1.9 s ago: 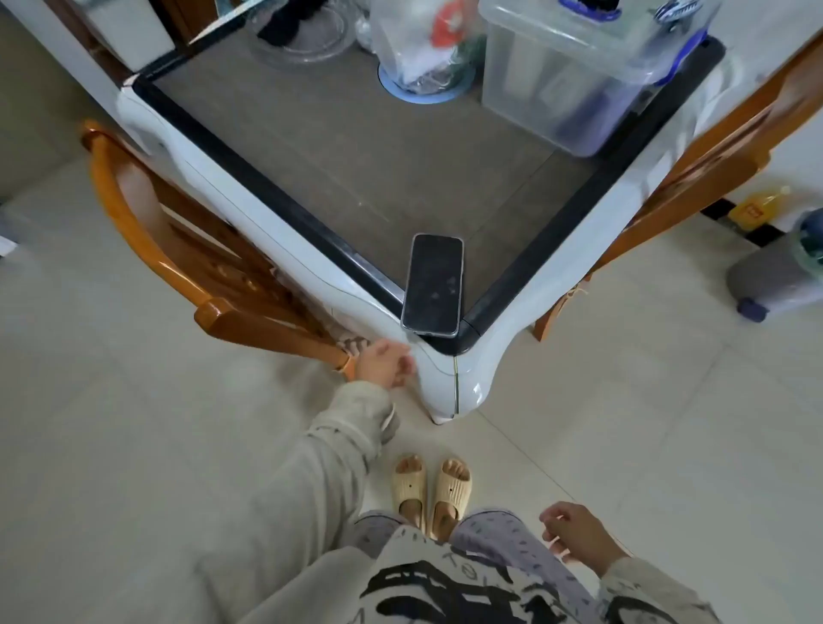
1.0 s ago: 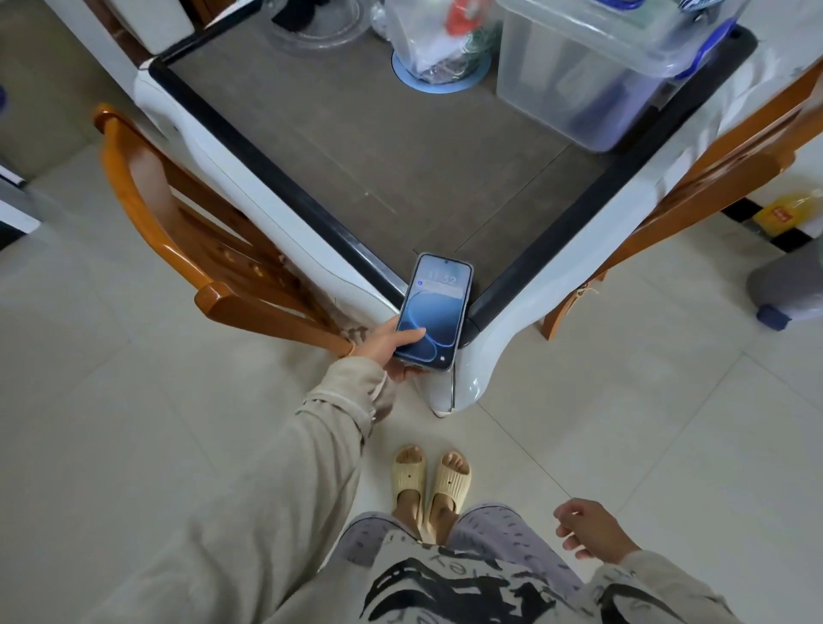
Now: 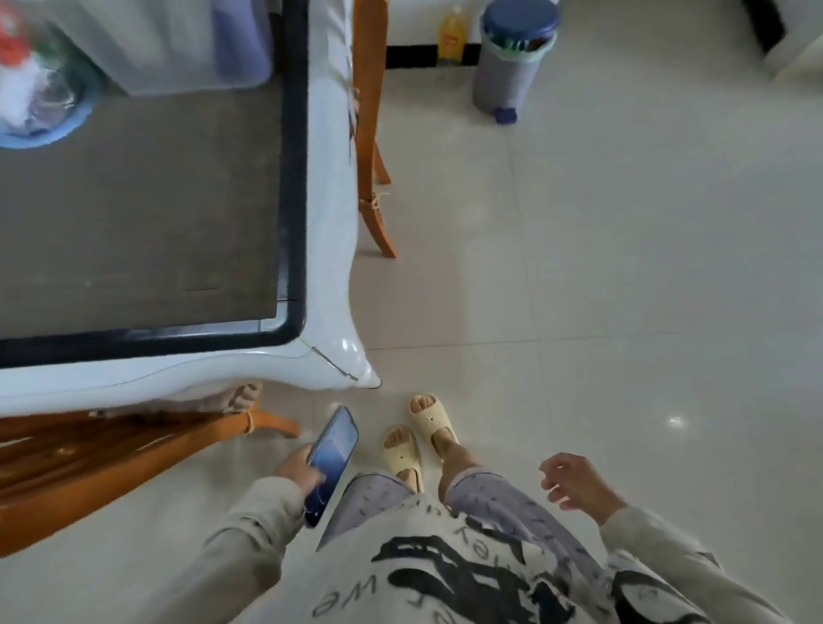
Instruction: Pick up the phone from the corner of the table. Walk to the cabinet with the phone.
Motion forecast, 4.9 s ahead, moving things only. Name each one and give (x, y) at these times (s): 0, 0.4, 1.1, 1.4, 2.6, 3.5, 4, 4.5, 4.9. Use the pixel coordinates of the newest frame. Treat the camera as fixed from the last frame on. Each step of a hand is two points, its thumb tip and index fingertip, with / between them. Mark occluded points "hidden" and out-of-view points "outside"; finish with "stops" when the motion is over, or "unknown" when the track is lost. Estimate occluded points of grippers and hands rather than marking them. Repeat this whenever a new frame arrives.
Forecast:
smartphone in a clear case: (331, 463) (440, 394) (582, 347) (638, 307) outside outside outside outside outside
left hand: (319, 477)/(319, 454) (420, 405)/(421, 384) (558, 359)/(549, 348) (616, 317)/(602, 306) outside outside outside outside outside
right hand: (554, 476)/(544, 476) (587, 612)/(584, 615) (777, 471)/(756, 466) outside/(801, 441) outside outside outside outside outside

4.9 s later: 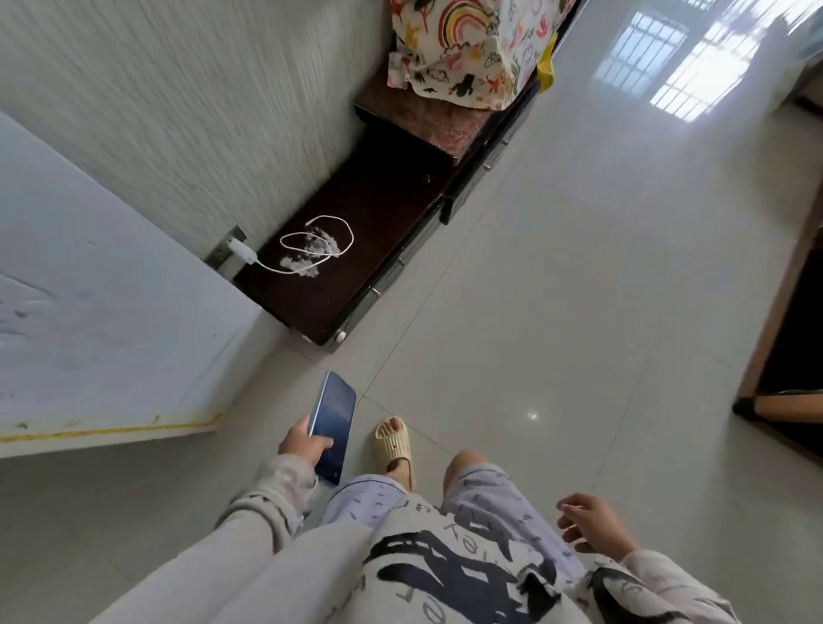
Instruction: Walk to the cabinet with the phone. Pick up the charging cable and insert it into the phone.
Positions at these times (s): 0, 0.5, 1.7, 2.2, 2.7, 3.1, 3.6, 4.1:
smartphone in a clear case: (332, 426) (373, 343) (339, 290) (349, 306) (341, 309) (335, 305) (305, 247) (306, 226)
white charging cable: (312, 246) (312, 246) (312, 246) (312, 246) (316, 254) (317, 255) (314, 209) (330, 206)
left hand: (327, 443)/(320, 428) (381, 353)/(363, 352) (348, 294)/(336, 305) (355, 306)/(351, 313) (349, 313)/(340, 308) (343, 308)/(336, 304) (316, 248)/(314, 243) (315, 226)/(316, 218)
right hand: (564, 510)/(558, 514) (564, 328)/(564, 330) (512, 223)/(509, 224) (413, 229)/(410, 233) (316, 220)/(311, 211) (326, 218)/(324, 223) (336, 209)/(332, 206) (330, 202)/(329, 201)

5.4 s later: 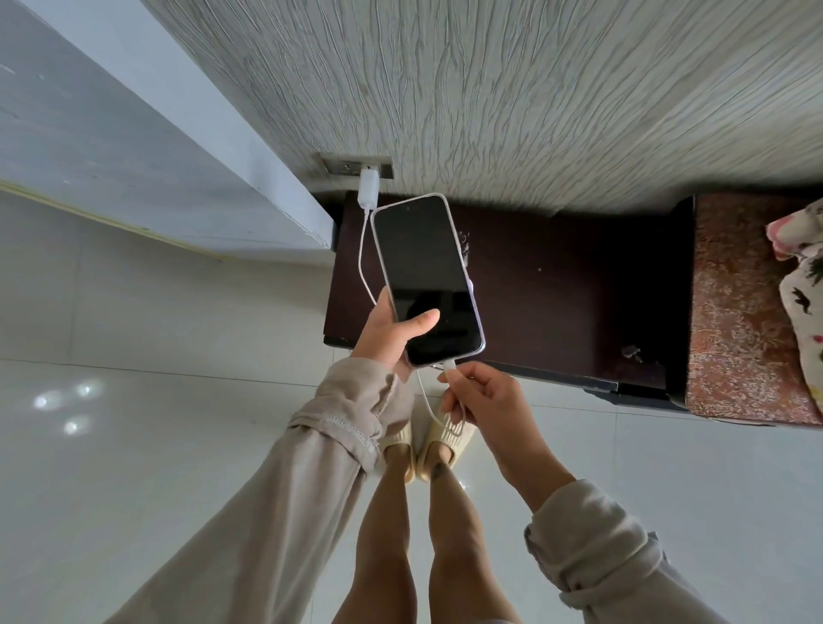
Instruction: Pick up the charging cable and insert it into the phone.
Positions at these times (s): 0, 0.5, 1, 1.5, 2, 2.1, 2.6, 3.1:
smartphone in a clear case: (427, 279) (454, 282) (446, 276) (445, 281) (442, 281) (442, 282) (449, 296) (444, 305)
white charging cable: (424, 396) (414, 405) (410, 397) (407, 399) (410, 391) (412, 386) (420, 362) (424, 344)
left hand: (438, 315)/(434, 284) (438, 281)/(456, 273) (399, 268)/(440, 278) (401, 272)/(441, 282) (400, 274)/(439, 283) (402, 274)/(442, 285) (422, 284)/(442, 302) (425, 291)/(435, 311)
right hand: (447, 372)/(437, 384) (448, 404)/(434, 420) (442, 399)/(429, 416) (437, 401)/(423, 417) (436, 396)/(423, 412) (437, 394)/(424, 407) (449, 373)/(439, 377) (438, 371)/(430, 374)

